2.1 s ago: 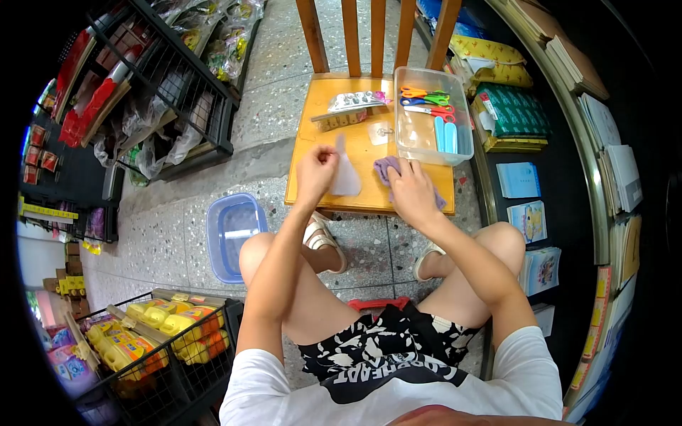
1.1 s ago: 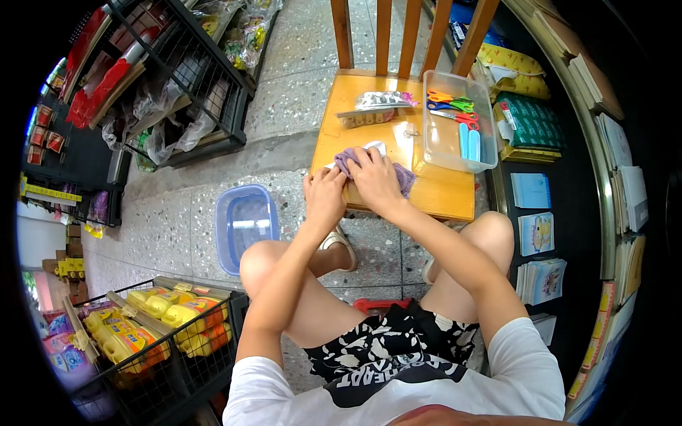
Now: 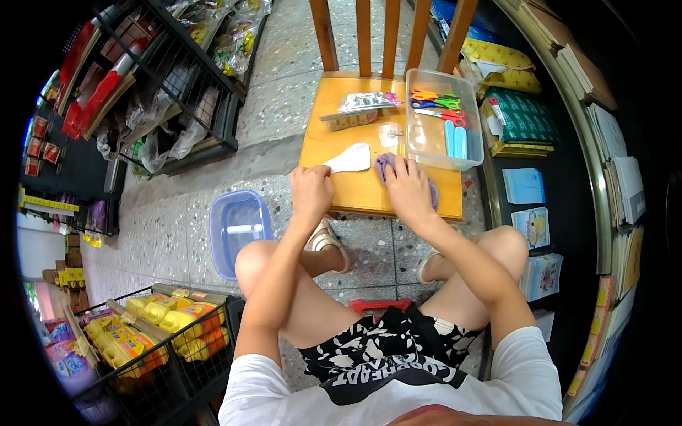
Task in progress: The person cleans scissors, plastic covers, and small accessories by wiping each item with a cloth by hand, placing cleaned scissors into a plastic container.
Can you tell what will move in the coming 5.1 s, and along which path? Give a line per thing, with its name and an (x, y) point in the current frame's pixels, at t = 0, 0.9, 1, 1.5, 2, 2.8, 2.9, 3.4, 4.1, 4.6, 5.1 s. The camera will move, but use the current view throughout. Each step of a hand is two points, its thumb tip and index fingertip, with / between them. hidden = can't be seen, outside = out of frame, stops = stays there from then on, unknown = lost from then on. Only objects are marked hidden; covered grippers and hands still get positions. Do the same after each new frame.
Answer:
purple cloth: (388, 166) (407, 189) stops
white plastic scissors cover: (351, 160) (364, 164) (366, 160) (365, 128) (346, 111) (336, 108) (336, 109) (337, 110) (375, 119) (375, 110) (378, 111)
yellow and orange scissors: (425, 95) (425, 95) (420, 95) (422, 101) (427, 115) (384, 157) (383, 158) (381, 157) (394, 146) (388, 142) (387, 143)
left hand: (324, 177)/(327, 171) (354, 155)/(354, 149) (357, 155)/(357, 151) (369, 142)/(366, 138) (348, 125)/(343, 115) (338, 117)/(338, 111) (336, 117)/(338, 111) (335, 117)/(340, 114) (381, 142)/(378, 124) (374, 133)/(374, 118) (375, 137)/(383, 129)
right hand: (393, 181)/(394, 170) (423, 101)/(419, 93) (418, 101)/(419, 93) (425, 100)/(426, 96) (430, 128)/(433, 124) (401, 178)/(402, 175) (400, 178)/(401, 174) (398, 178)/(399, 174) (399, 165)/(397, 155) (398, 162)/(396, 147) (396, 164)/(394, 149)

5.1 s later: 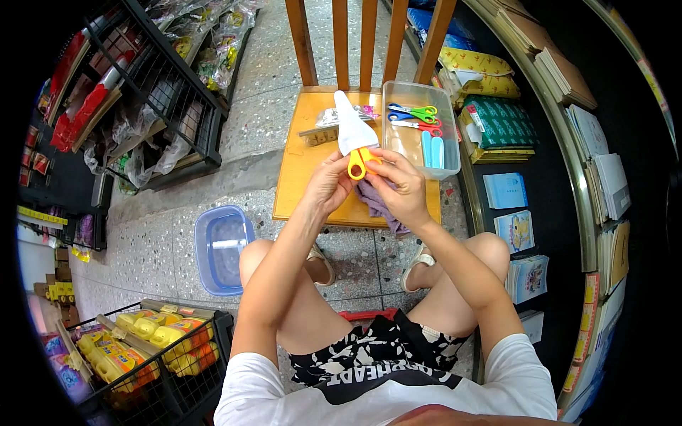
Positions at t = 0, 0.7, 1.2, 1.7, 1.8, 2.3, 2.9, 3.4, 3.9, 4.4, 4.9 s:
white plastic scissors cover: (353, 126) (360, 131) (363, 128) (365, 125) (365, 126) (365, 128) (363, 153) (358, 140) (375, 140) (377, 135) (392, 128)
yellow and orange scissors: (359, 158) (365, 157) (367, 153) (367, 137) (366, 135) (367, 135) (366, 155) (362, 142) (378, 139) (381, 136) (398, 130)
left hand: (351, 151)/(358, 143) (367, 161)/(370, 152) (371, 163)/(372, 153) (371, 159)/(370, 145) (371, 159)/(370, 147) (370, 162)/(371, 152) (322, 134)/(332, 139) (314, 134)/(323, 133) (326, 135)/(336, 130) (331, 134)/(340, 129) (345, 126)/(358, 122)
right hand: (371, 177)/(368, 162) (375, 171)/(372, 158) (377, 158)/(382, 134) (381, 154)/(383, 133) (381, 154)/(383, 135) (382, 155)/(384, 141) (388, 161)/(381, 139) (387, 152)/(382, 141) (404, 145)/(400, 141) (413, 139)/(407, 122) (421, 134)/(423, 119)

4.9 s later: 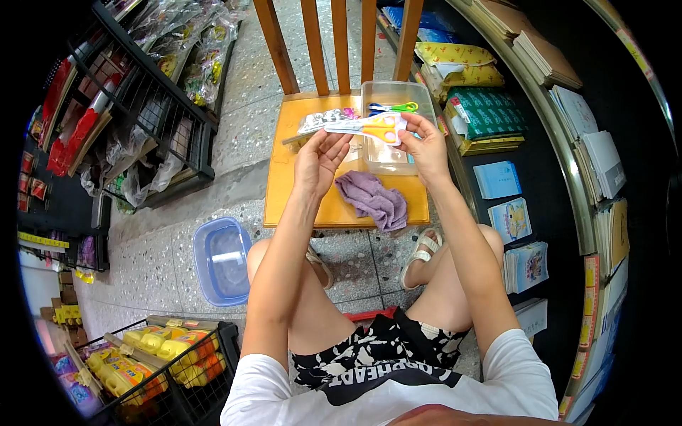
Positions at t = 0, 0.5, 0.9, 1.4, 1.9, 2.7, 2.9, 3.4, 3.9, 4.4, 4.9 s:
white plastic scissors cover: (369, 128) (395, 104) (406, 99) (406, 103) (399, 109) (397, 110) stops
yellow and orange scissors: (375, 129) (400, 105) (410, 99) (409, 104) (403, 109) (401, 112) stops
small clear plastic packet: hidden hidden hidden hidden (350, 148) (350, 148) (350, 148) (350, 148) (358, 150) (354, 154) (340, 162)
left hand: (322, 131)/(335, 125) (345, 108)/(358, 102) (364, 100)/(380, 97) (372, 103)/(383, 108) (371, 110)/(386, 116) (382, 106)/(395, 110) (383, 101)/(397, 102) (345, 124)/(346, 119) (355, 150)/(354, 145) (350, 152)/(346, 148) (331, 162)/(330, 157)
right hand: (398, 131)/(400, 115) (421, 111)/(423, 98) (429, 106)/(433, 93) (426, 105)/(431, 92) (421, 108)/(424, 97) (412, 115)/(415, 106) (409, 107)/(408, 97) (391, 127)/(384, 118) (383, 142)/(377, 133) (364, 141)/(359, 133) (337, 167)/(329, 157)

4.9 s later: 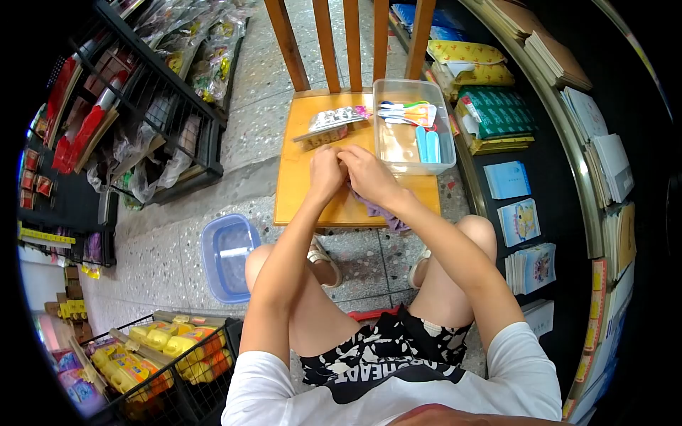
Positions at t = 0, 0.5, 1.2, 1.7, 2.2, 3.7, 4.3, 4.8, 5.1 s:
purple cloth: (382, 211) (382, 211) (382, 211) (382, 211) (382, 211) (382, 211) (382, 211) (382, 211) (356, 187)
small clear plastic packet: (352, 161) (337, 169) (329, 169) (327, 163) (329, 143) (394, 132) stops
left hand: (343, 160)/(342, 155) (332, 171)/(330, 161) (318, 180)/(312, 170) (318, 172)/(312, 160) (321, 156)/(316, 140) (372, 142)/(374, 125) (332, 137)/(327, 127) (308, 126)/(300, 128) (313, 124)/(307, 134)
right hand: (350, 166)/(341, 156) (348, 168)/(345, 162) (342, 173)/(341, 166) (340, 164)/(342, 161) (346, 146)/(344, 141) (408, 126)/(405, 125) (402, 126)/(397, 120) (356, 177)/(352, 169) (357, 206)/(354, 184)

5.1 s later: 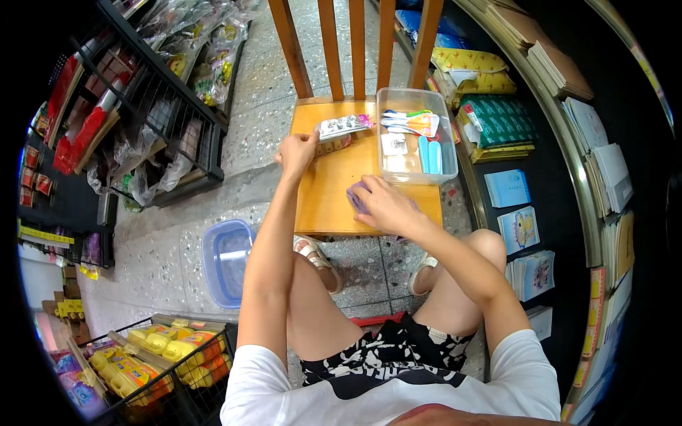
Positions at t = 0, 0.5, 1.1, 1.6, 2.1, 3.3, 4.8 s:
purple cloth: (360, 197) (362, 194) (337, 213) (310, 200) (341, 184) (345, 167) (354, 180)
accessory pack with pink header: (344, 126) (329, 122) (329, 180) (337, 178) (325, 185) (323, 186) (308, 186)
left hand: (317, 132)/(311, 142) (304, 129)/(304, 131) (299, 194)/(302, 196) (303, 206)/(308, 206) (304, 200)/(307, 206) (307, 202)/(309, 209) (281, 202)/(280, 205)
right hand: (361, 216)/(358, 194) (370, 204)/(362, 195) (357, 225)/(341, 213) (316, 214)/(306, 201) (346, 200)/(340, 185) (348, 181)/(347, 162) (356, 192)/(353, 178)

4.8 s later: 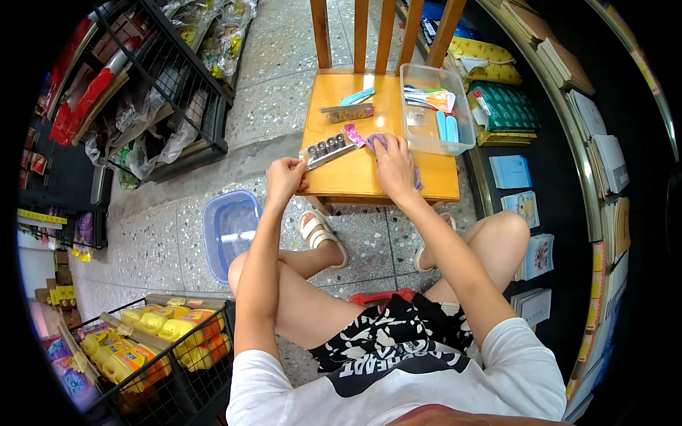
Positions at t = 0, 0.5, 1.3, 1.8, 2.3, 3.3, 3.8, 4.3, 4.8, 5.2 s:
purple cloth: (378, 144) (378, 147) (379, 145) (381, 146) (378, 145) (352, 142) (348, 151) (343, 154) (375, 141) (324, 150)
accessory pack with pink header: (331, 147) (346, 139) (348, 125) (339, 147) (335, 149) (332, 151) (333, 149) (332, 149) (336, 150) (343, 157)
left hand: (302, 163)/(300, 167) (344, 135)/(337, 129) (343, 118)/(348, 120) (312, 148)/(318, 144) (312, 162)/(302, 150) (317, 166)/(308, 156) (315, 166)/(306, 153) (317, 167)/(306, 155) (320, 169)/(310, 154) (317, 158)/(312, 156)
right hand: (380, 155)/(378, 142) (381, 157)/(378, 144) (381, 158)/(378, 144) (380, 160)/(379, 144) (378, 160)/(376, 142) (352, 156)/(348, 140) (354, 165)/(346, 148) (348, 166)/(340, 153) (376, 155)/(373, 136) (333, 163)/(322, 147)

